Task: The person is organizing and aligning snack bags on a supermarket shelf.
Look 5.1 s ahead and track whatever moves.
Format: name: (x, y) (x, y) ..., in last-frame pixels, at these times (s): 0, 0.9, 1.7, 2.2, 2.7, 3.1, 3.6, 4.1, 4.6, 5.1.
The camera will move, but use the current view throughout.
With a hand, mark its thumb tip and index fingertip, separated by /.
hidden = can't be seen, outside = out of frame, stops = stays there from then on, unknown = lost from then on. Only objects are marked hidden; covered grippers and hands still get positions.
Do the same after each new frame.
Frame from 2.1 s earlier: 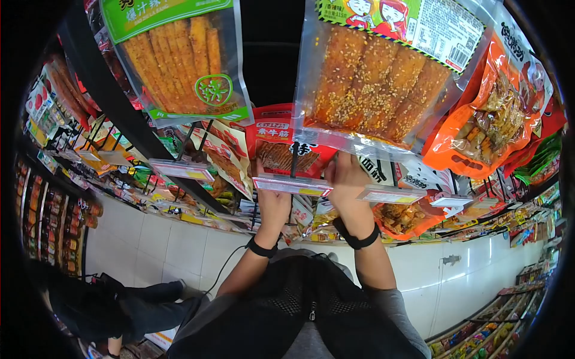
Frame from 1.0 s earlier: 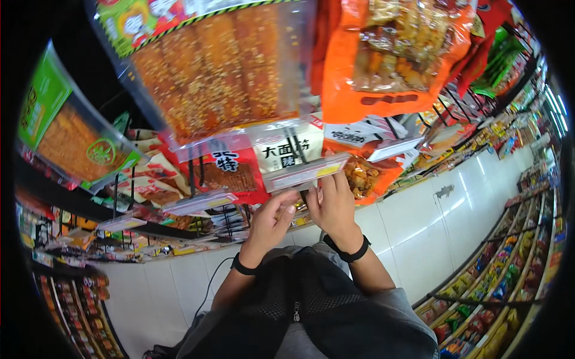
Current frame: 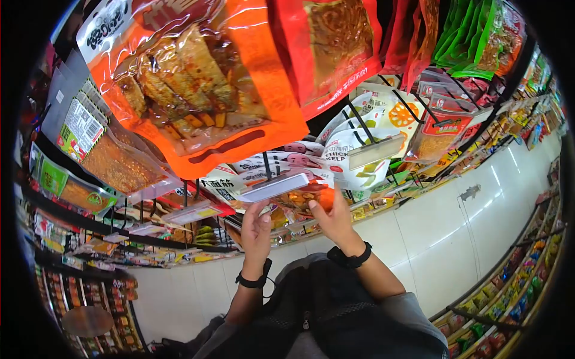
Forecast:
left hand: (268, 215)/(261, 198) (270, 223)/(247, 209) (289, 207)/(260, 197) (286, 212)/(264, 204) (260, 205)/(270, 199) (273, 222)/(282, 217) (351, 233)/(340, 205) (366, 217)/(337, 187) (368, 208)/(341, 178) (370, 216)/(348, 187)
right hand: (314, 200)/(324, 175) (317, 187)/(319, 162) (323, 198)/(325, 177) (326, 204)/(327, 188) (324, 214)/(324, 192) (326, 209)/(327, 193) (376, 153)/(375, 137) (372, 131)/(357, 119) (370, 155)/(369, 140) (382, 163)/(381, 154)

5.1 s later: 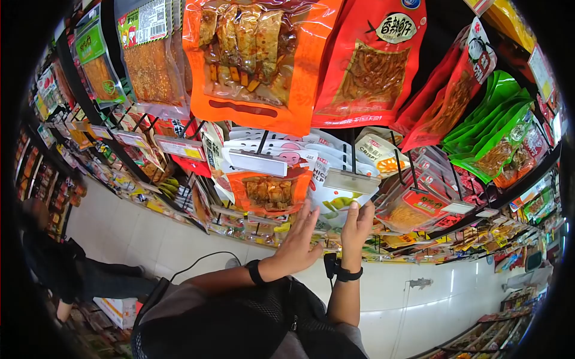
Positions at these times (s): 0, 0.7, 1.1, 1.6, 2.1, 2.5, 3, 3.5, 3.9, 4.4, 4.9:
orange fish snack bag: (268, 184) (257, 183) (255, 184) (260, 185) (275, 178) (268, 179) (265, 180) (276, 181) (267, 183) stops
white Thick Kelp bag: (341, 193) (346, 198) (355, 200) (324, 197) (325, 195) (328, 193) (326, 192) (324, 198) (323, 202) (327, 191) (327, 194)
left hand: (320, 243)/(315, 207) (294, 223)/(289, 193) (288, 213)/(280, 186) (256, 206)/(234, 182) (268, 181)/(244, 161) (276, 194)/(249, 167) (259, 198)/(228, 177) (256, 164)/(245, 146) (264, 178)/(241, 161) (256, 182)/(230, 164) (247, 174)/(235, 158)
right hand: (355, 204)/(357, 197) (379, 199)/(379, 198) (395, 193)/(393, 194) (354, 201)/(352, 198) (344, 207)/(354, 195) (330, 212)/(358, 200) (333, 212)/(353, 201) (331, 210)/(348, 198) (329, 220)/(344, 217) (338, 216)/(345, 213) (340, 216)/(354, 202)

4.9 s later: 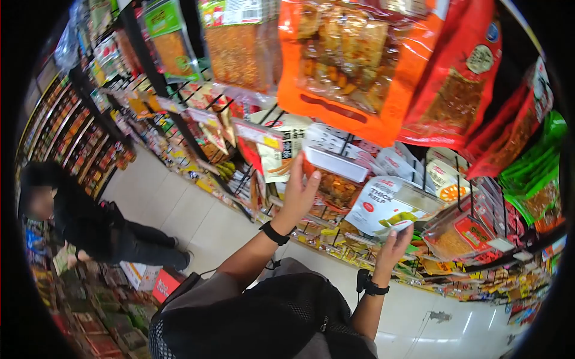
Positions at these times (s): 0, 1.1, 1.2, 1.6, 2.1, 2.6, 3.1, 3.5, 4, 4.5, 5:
orange fish snack bag: (334, 182) (327, 168) (327, 168) (327, 168) (327, 168) (327, 168) (327, 168) (327, 168) (332, 172) (334, 172) (329, 167)
left hand: (316, 173)/(305, 154) (270, 164)/(264, 149) (268, 162)/(263, 147) (272, 165)/(267, 148) (275, 166)/(272, 145) (281, 145)/(274, 132) (290, 170)/(271, 149) (294, 175)/(277, 155) (280, 120)/(282, 105) (280, 116)/(286, 103) (271, 120)/(273, 109)
right hand: (394, 231)/(409, 220) (278, 199)/(281, 175) (283, 193)/(288, 171) (288, 188)/(294, 166) (292, 169)/(292, 157) (304, 171)/(309, 152) (298, 169)/(309, 146) (298, 157)/(318, 127) (296, 165)/(307, 138) (298, 158)/(314, 128) (298, 142)/(313, 126)

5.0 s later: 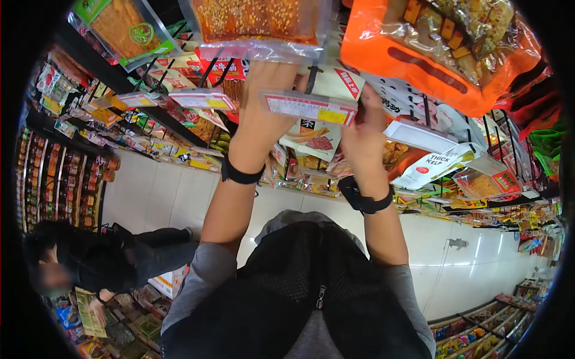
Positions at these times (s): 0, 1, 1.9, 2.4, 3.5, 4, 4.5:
left hand: (300, 80)/(303, 64) (300, 76)/(301, 62) (304, 102)/(309, 67) (290, 108)/(263, 81) (290, 123)/(282, 111) (310, 117)/(287, 99) (317, 103)/(280, 90)
right hand: (339, 102)/(354, 80) (344, 112)/(347, 98) (346, 133)/(350, 127) (344, 141)/(352, 146) (348, 152)/(351, 153) (337, 156)/(342, 158) (325, 150)/(331, 148)

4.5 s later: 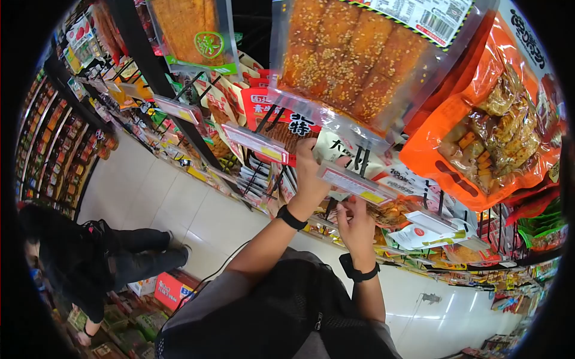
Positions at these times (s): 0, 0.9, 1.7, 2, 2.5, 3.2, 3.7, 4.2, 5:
white Thick Kelp bag: (429, 233) (429, 233) (429, 233) (429, 233) (429, 233) (429, 233) (429, 233) (433, 217) (422, 219)
left hand: (345, 162)/(315, 142) (292, 130)/(270, 113) (282, 168)/(264, 143) (251, 141)/(234, 120) (248, 143)/(237, 120) (266, 171)/(268, 166) (325, 231)/(328, 227) (410, 250)/(419, 224) (408, 250)/(412, 221)
right hand: (340, 206)/(345, 205) (322, 217)/(325, 204) (317, 220)/(320, 205) (312, 218)/(315, 200) (303, 214)/(309, 195) (328, 217)/(333, 206) (413, 245)/(434, 247) (446, 225)/(459, 222) (427, 225)/(430, 214)

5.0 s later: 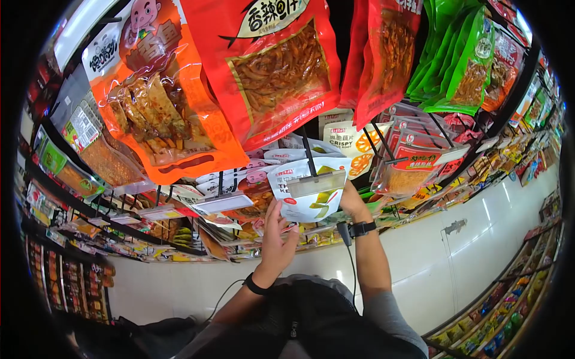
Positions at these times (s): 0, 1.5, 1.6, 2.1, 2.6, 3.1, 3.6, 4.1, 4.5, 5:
white Thick Kelp bag: (310, 188) (316, 190) (317, 187) (309, 186) (313, 174) (311, 184) (307, 185) (306, 183) (312, 183) (316, 194)
second white Thick Kelp bag: (296, 156) (303, 156) (303, 153) (314, 144) (310, 150) stops
left hand: (295, 228)/(278, 202) (307, 236)/(310, 213) (312, 236)/(316, 215) (320, 228)/(326, 204) (326, 196)/(333, 183) (305, 222)/(309, 215) (304, 218)/(308, 210) (305, 217)/(308, 208) (292, 212)/(292, 198) (289, 217)/(281, 189)
right hand: (324, 189)/(320, 177) (333, 188)/(337, 175) (336, 186)/(338, 173) (336, 149)/(331, 157) (336, 178)/(347, 160) (331, 187)/(345, 169) (345, 170)/(342, 161) (338, 171)/(332, 165) (351, 183)/(349, 174) (357, 194)/(357, 189)

